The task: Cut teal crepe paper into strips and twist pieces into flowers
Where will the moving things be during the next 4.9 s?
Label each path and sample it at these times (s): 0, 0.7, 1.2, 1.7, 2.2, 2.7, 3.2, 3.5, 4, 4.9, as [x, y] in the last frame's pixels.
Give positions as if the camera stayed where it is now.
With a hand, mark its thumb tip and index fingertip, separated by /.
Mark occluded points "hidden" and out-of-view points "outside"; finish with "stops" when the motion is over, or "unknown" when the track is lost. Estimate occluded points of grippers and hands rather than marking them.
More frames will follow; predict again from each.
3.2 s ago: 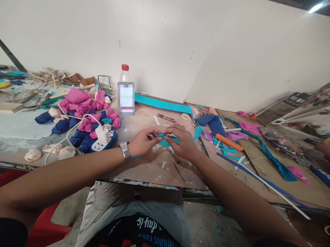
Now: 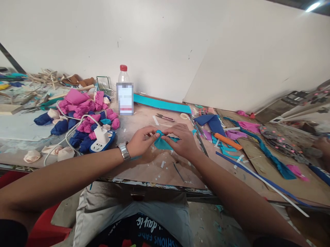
teal crepe paper strip, partly twisted into a flower: [162, 141] [161, 143] [161, 144] [160, 142] [162, 141] [164, 132] [164, 133] [164, 133] [166, 135] [166, 135]
left hand: [161, 134]/[162, 135] [161, 136]/[161, 141] [162, 139]/[163, 142] [161, 137]/[164, 140] [157, 129]/[161, 134] [157, 130]/[154, 136] [157, 130]/[155, 135] [158, 130]/[155, 134] [162, 138]/[161, 135] [161, 132]/[156, 132]
right hand: [162, 136]/[163, 135] [162, 137]/[162, 139] [161, 138]/[164, 139] [161, 138]/[163, 137] [165, 136]/[163, 133] [170, 130]/[169, 128] [170, 130]/[169, 129] [170, 130]/[169, 128] [173, 128]/[172, 126] [173, 127]/[173, 126]

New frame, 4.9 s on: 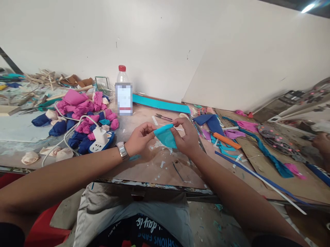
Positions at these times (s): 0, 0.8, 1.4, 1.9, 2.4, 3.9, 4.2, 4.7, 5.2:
teal crepe paper strip, partly twisted into a flower: [166, 135] [162, 141] [161, 139] [160, 140] [160, 139] [161, 142] stops
left hand: [160, 132]/[155, 132] [162, 138]/[161, 133] [161, 135]/[160, 133] [161, 135]/[163, 134] [162, 134]/[162, 134] [163, 138]/[168, 137] [162, 137]/[166, 139] [160, 141]/[165, 143] [160, 136]/[161, 135]
right hand: [172, 127]/[172, 126] [162, 137]/[161, 135] [161, 136]/[164, 136] [162, 137]/[164, 138] [161, 137]/[164, 137] [160, 137]/[163, 138] [162, 137]/[162, 138] [159, 140]/[158, 138] [161, 137]/[163, 137]

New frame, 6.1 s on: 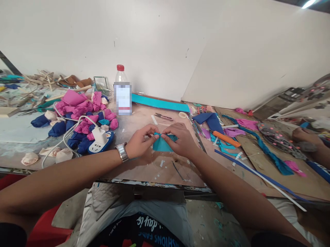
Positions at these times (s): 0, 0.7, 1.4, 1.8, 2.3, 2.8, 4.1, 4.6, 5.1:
left hand: [159, 135]/[159, 134] [161, 137]/[159, 136] [159, 137]/[161, 126] [161, 142]/[165, 124] [161, 143]/[164, 124] [160, 135]/[160, 130] [161, 138]/[161, 135] [161, 134]/[160, 133] [162, 137]/[159, 136]

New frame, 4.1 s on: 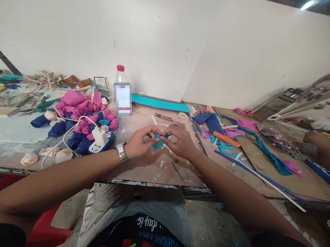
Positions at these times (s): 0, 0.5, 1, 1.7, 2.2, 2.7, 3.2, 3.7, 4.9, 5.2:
left hand: [161, 138]/[161, 135] [161, 135]/[160, 134] [162, 138]/[159, 136] [162, 139]/[159, 132] [160, 139]/[161, 121] [161, 142]/[160, 118] [158, 133]/[158, 128] [161, 136]/[160, 131] stops
right hand: [160, 137]/[164, 138] [161, 135]/[164, 137] [160, 136]/[163, 138] [160, 136]/[161, 137] [158, 139]/[157, 135] [160, 140]/[156, 138] [160, 136]/[161, 134] [162, 136]/[163, 137] stops

